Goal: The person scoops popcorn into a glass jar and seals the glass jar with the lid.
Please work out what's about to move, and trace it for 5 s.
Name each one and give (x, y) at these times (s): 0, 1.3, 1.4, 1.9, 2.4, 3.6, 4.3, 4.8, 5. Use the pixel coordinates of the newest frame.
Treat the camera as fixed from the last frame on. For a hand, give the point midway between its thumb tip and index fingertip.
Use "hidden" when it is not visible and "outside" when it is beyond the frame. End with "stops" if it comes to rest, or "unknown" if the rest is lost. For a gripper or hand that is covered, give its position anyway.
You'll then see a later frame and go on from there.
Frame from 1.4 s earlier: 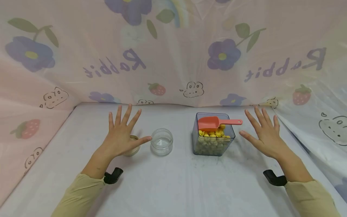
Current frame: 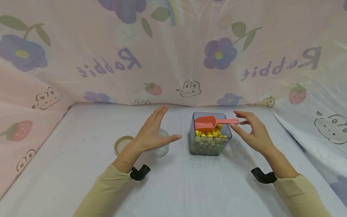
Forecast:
left hand: (176, 121) (200, 127) stops
right hand: (236, 120) (232, 121) (233, 121) (233, 122) (232, 122) (231, 124) (229, 125) (229, 123) (232, 122)

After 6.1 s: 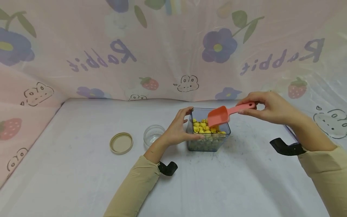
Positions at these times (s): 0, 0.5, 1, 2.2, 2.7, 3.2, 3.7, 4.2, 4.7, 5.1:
pink plastic scoop: (225, 114) (224, 116) (216, 121) (218, 121) (218, 119) (221, 120) (222, 118) (220, 116) (213, 115) (203, 115)
left hand: (200, 122) (200, 122) (200, 122) (200, 122) (200, 122) (200, 122) (200, 121) (198, 121) (180, 121) (166, 124)
right hand: (243, 112) (240, 114) (230, 119) (234, 122) (234, 123) (237, 123) (238, 122) (236, 119) (231, 117) (222, 116)

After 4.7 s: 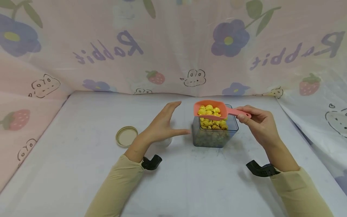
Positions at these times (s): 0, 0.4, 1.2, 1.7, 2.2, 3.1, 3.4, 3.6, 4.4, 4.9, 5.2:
pink plastic scoop: (221, 111) (211, 111) (196, 111) (189, 110) (184, 111) (183, 116) (182, 118) (182, 118) (178, 121) (179, 121) (182, 119)
left hand: (187, 117) (172, 119) (162, 126) (162, 130) stops
right hand: (240, 114) (231, 113) (215, 112) (208, 110) (202, 111) (200, 114) (200, 116) (199, 116) (194, 119) (195, 119) (199, 118)

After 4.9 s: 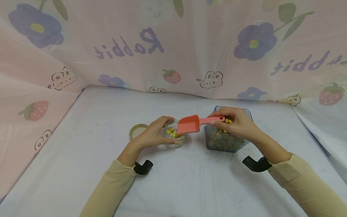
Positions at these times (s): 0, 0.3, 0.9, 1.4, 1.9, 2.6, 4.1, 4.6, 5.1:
pink plastic scoop: (196, 123) (199, 121) (209, 116) (220, 112) (233, 110) (243, 111) (248, 118) (247, 119) (242, 120)
left hand: (177, 132) (177, 131) (184, 125) (195, 120) (205, 119) (217, 118) unknown
right hand: (213, 122) (217, 121) (229, 118) (240, 116) (254, 116) (265, 118) (268, 121) (264, 121) (260, 121)

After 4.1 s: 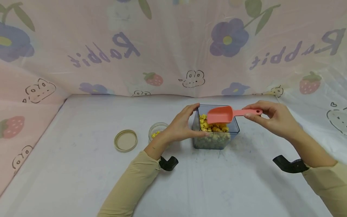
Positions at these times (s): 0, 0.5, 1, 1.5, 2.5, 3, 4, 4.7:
pink plastic scoop: (229, 114) (228, 116) (224, 117) (219, 118) (220, 120) (217, 121) (223, 117) (227, 115)
right hand: (249, 115) (244, 116) (240, 116) (234, 118) (235, 120) (232, 120) (240, 117) (244, 117)

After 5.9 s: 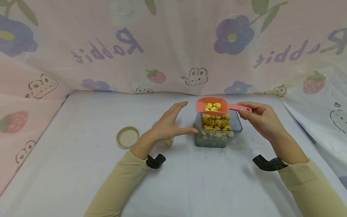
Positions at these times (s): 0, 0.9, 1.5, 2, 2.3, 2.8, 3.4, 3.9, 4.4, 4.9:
pink plastic scoop: (222, 107) (199, 110) (190, 115) (188, 116) (187, 118) (185, 120) (182, 121) (185, 120) (196, 113) (211, 106)
left hand: (194, 116) (166, 125) (164, 130) (163, 131) (164, 132) (164, 131) (164, 132) (164, 132) (166, 129) (181, 120)
right hand: (241, 108) (219, 111) (208, 114) (205, 115) (203, 116) (200, 118) (196, 119) (200, 118) (214, 113) (232, 108)

